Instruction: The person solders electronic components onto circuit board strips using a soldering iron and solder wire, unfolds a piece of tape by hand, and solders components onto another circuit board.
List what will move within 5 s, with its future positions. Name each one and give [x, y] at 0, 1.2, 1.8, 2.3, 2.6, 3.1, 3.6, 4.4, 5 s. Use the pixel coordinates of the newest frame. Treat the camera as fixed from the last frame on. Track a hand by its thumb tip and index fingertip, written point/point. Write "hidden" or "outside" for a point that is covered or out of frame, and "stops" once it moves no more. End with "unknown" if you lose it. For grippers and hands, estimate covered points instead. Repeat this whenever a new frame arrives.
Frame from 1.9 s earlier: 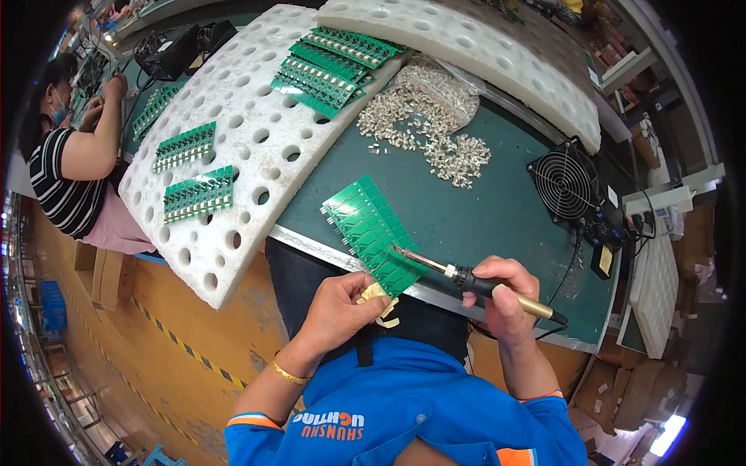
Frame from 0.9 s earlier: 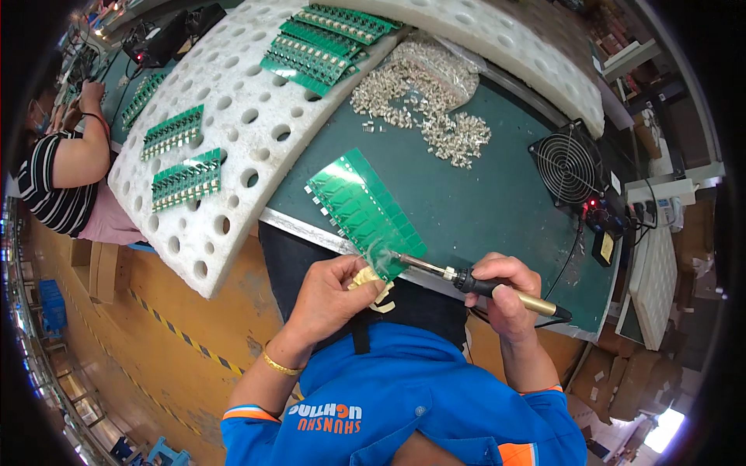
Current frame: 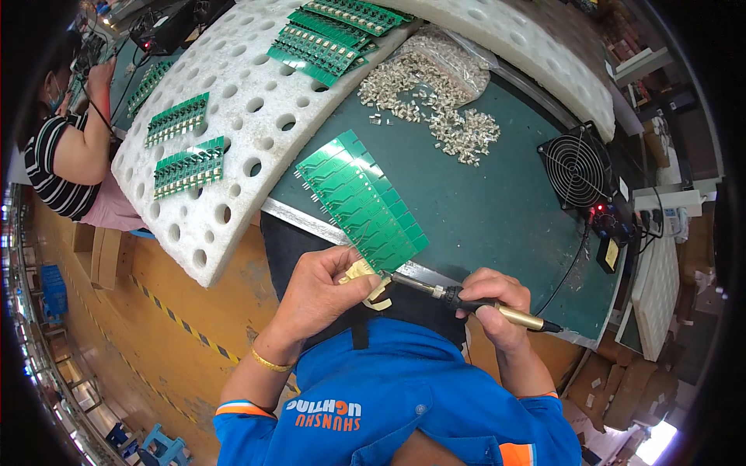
green circuit board panel: [362, 200] [370, 203] [366, 199] [366, 198] [365, 199] [367, 199] [373, 205] [372, 214] [375, 216]
soldering iron: [469, 301] [469, 304] [467, 307] [466, 308] [465, 305] [462, 307] [464, 308] [447, 312] [449, 311]
thin solder wire: hidden hidden hidden hidden hidden hidden [370, 227] [359, 238] [362, 240]
right hand: [477, 312]/[462, 294] [473, 323]/[463, 302] [470, 325]/[461, 303] [465, 325]/[460, 304] [465, 321]/[459, 301] [462, 322]/[456, 304] [462, 319]/[457, 302] [445, 320]/[441, 306] [449, 319]/[445, 304]

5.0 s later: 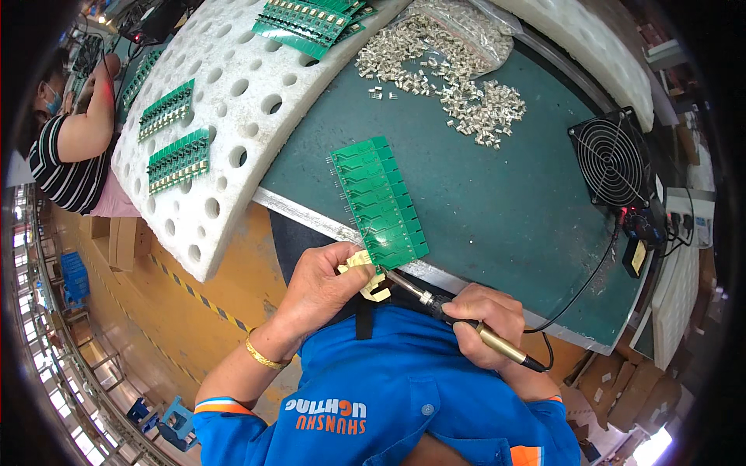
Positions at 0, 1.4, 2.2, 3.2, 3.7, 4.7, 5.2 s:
green circuit board panel: [379, 203] [377, 205] [383, 205] [396, 205] [405, 196] [435, 183] [452, 190]
soldering iron: [455, 316] [488, 313] [477, 302] [453, 250] [464, 246] [512, 234] [536, 231]
folded yellow tape: [364, 267] [364, 272] [365, 274] [387, 272] [406, 271] [406, 262] [392, 225]
thin solder wire: [364, 230] [360, 234] [372, 236] [391, 231] [404, 228] [410, 217] [400, 184]
left hand: [371, 267]/[376, 269] [367, 270]/[378, 265] [371, 273]/[383, 268] [394, 273]/[402, 267] [412, 272]/[419, 264] [407, 260]/[415, 245] [393, 230]/[392, 205]
right hand: [454, 323]/[449, 309] [490, 326]/[488, 305] [488, 318]/[479, 293] [437, 268]/[439, 250] [439, 263]/[449, 249] [472, 244]/[507, 224] [497, 234]/[531, 222]

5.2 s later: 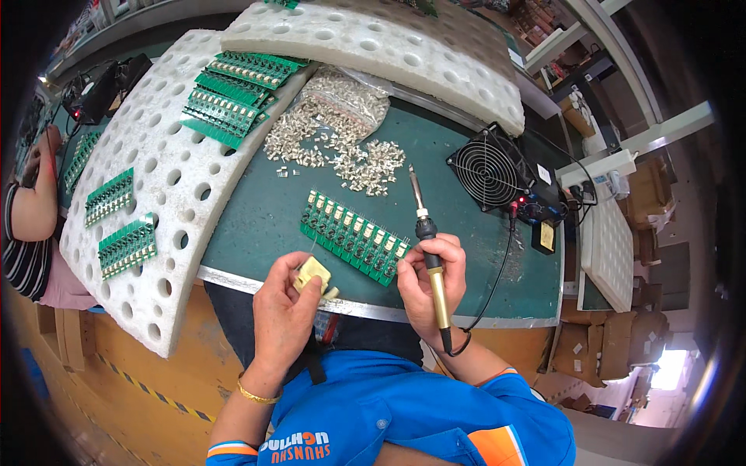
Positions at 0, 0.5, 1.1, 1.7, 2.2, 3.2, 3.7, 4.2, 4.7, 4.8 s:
green circuit board panel: [354, 238] [324, 261] [329, 259] [302, 238] [298, 237] [332, 244] [328, 239] [305, 243] [320, 233] [317, 236]
soldering iron: [430, 248] [394, 286] [363, 304] [390, 297] [401, 332] [408, 319] [433, 313] [577, 276] [522, 278] [440, 320]
folded yellow tape: [314, 275] [289, 254] stops
thin solder wire: [314, 243] [310, 262] [314, 260] [290, 244] [285, 244] [319, 243] [315, 241] [312, 240] stops
left hand: [317, 282]/[311, 262] [309, 281]/[313, 285] [326, 276]/[333, 286] [296, 271]/[308, 263] [289, 271]/[304, 261] [306, 268]/[325, 266] [301, 265]/[315, 255] [286, 269]/[300, 253] [301, 266]/[315, 252] [299, 266]/[314, 251]
right hand: [401, 261]/[423, 242] [378, 313]/[376, 300] [358, 330]/[352, 334] [366, 324]/[382, 322] [405, 350]/[400, 335] [416, 326]/[402, 317] [432, 316]/[421, 307] [581, 260]/[581, 251] [541, 292]/[531, 275] [452, 329]/[444, 314]

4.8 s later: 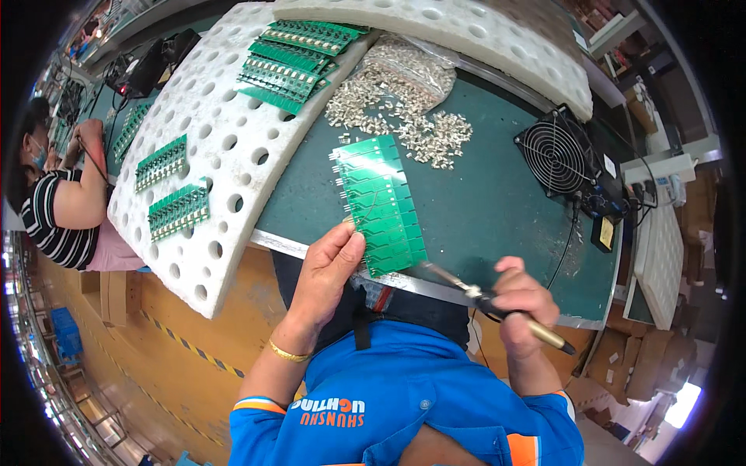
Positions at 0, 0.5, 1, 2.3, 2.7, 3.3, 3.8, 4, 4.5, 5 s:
green circuit board panel: [380, 205] [400, 216] [407, 219] [379, 205] [378, 204] [378, 202] [376, 201] [376, 201] [375, 201] [381, 204]
soldering iron: [495, 308] [467, 300] [465, 294] [468, 303] [464, 303] [462, 303] [458, 308] [455, 310] [463, 306] [460, 302]
thin solder wire: [369, 206] [390, 216] [399, 222] [370, 210] [370, 209] [369, 208] [368, 207] [369, 207] [367, 207] [374, 213]
left hand: [358, 235]/[375, 220] [374, 242]/[382, 250] [381, 243]/[378, 259] [368, 237]/[381, 235] [367, 238]/[379, 236] [368, 238]/[379, 233] [364, 241]/[376, 226] [364, 240]/[377, 225] [364, 237]/[377, 232] [367, 238]/[381, 236]
right hand: [505, 320]/[500, 302] [470, 309]/[465, 296] [471, 307]/[463, 293] [471, 315]/[466, 299] [465, 315]/[463, 300] [462, 318]/[460, 302] [455, 318]/[455, 306] [452, 319]/[453, 307] [465, 322]/[464, 305] [461, 318]/[459, 300]

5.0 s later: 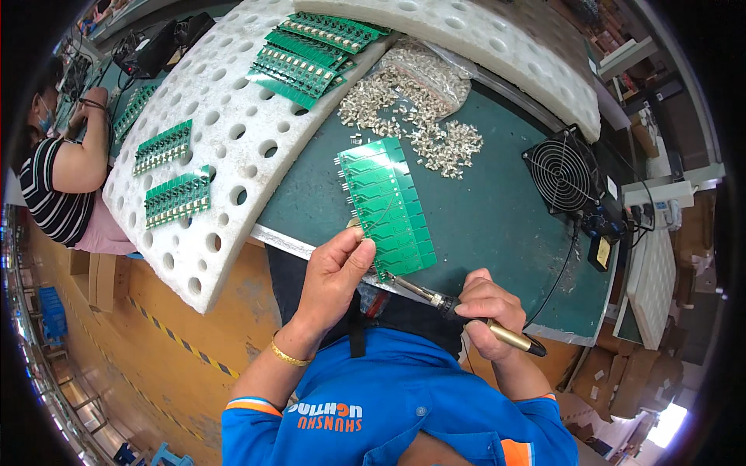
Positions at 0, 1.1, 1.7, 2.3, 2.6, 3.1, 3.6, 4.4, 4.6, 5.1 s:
green circuit board panel: [388, 209] [387, 209] [389, 213] [393, 214] [395, 213] [401, 219] [406, 222] [414, 226] stops
soldering iron: [462, 311] [463, 317] [460, 312] [457, 319] [457, 318] [471, 321] [470, 321] [472, 320] stops
thin solder wire: [380, 217] [380, 216] [383, 217] [388, 217] [389, 216] [396, 225] [403, 228] [412, 232] stops
left hand: [372, 242]/[385, 240] [370, 241]/[387, 238] [373, 243]/[389, 235] [375, 242]/[390, 241] [376, 242]/[390, 243] [381, 249]/[383, 259] [383, 251]/[387, 255] [391, 256]/[386, 262] stops
right hand: [461, 327]/[461, 309] [460, 330]/[463, 319] [461, 328]/[461, 312] [459, 332]/[459, 316] [458, 332]/[460, 317] [465, 338]/[473, 322] [465, 336]/[472, 320] [465, 335]/[465, 322] [465, 332]/[463, 319] [471, 330]/[473, 318]

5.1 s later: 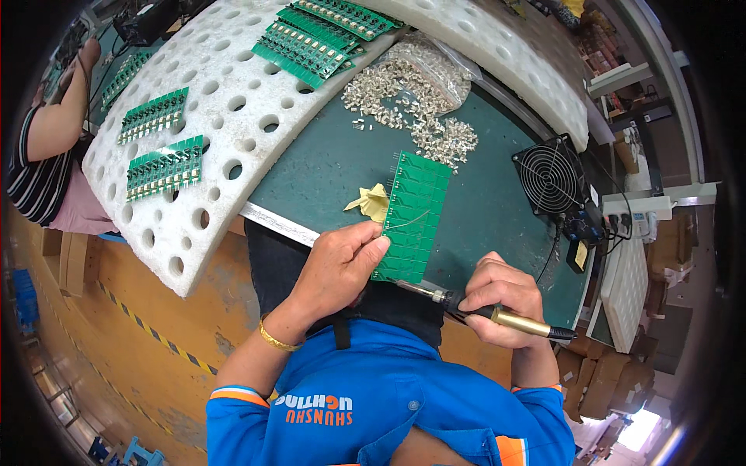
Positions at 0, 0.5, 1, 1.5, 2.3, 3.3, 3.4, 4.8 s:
green circuit board panel: [411, 218] [405, 212] [398, 209] [398, 208] [355, 214] [352, 223] stops
soldering iron: [473, 308] [483, 304] [467, 309] [467, 310] [464, 318] [463, 315] [463, 314] [431, 259]
thin solder wire: [408, 221] [397, 210] [389, 203] [388, 203] [367, 228] [358, 237] stops
left hand: [386, 244]/[376, 250] [377, 233]/[377, 243] [372, 226]/[382, 236] [374, 227]/[383, 233] [375, 259]/[371, 242] [369, 264]/[363, 243] [368, 265]/[362, 244] [375, 269]/[366, 230]
right hand: [466, 319]/[470, 306] [484, 319]/[486, 298] [460, 322]/[468, 308] [455, 328]/[464, 312] [468, 336]/[462, 316] [474, 337]/[461, 313] [474, 336]/[460, 313] [406, 277]/[425, 261]

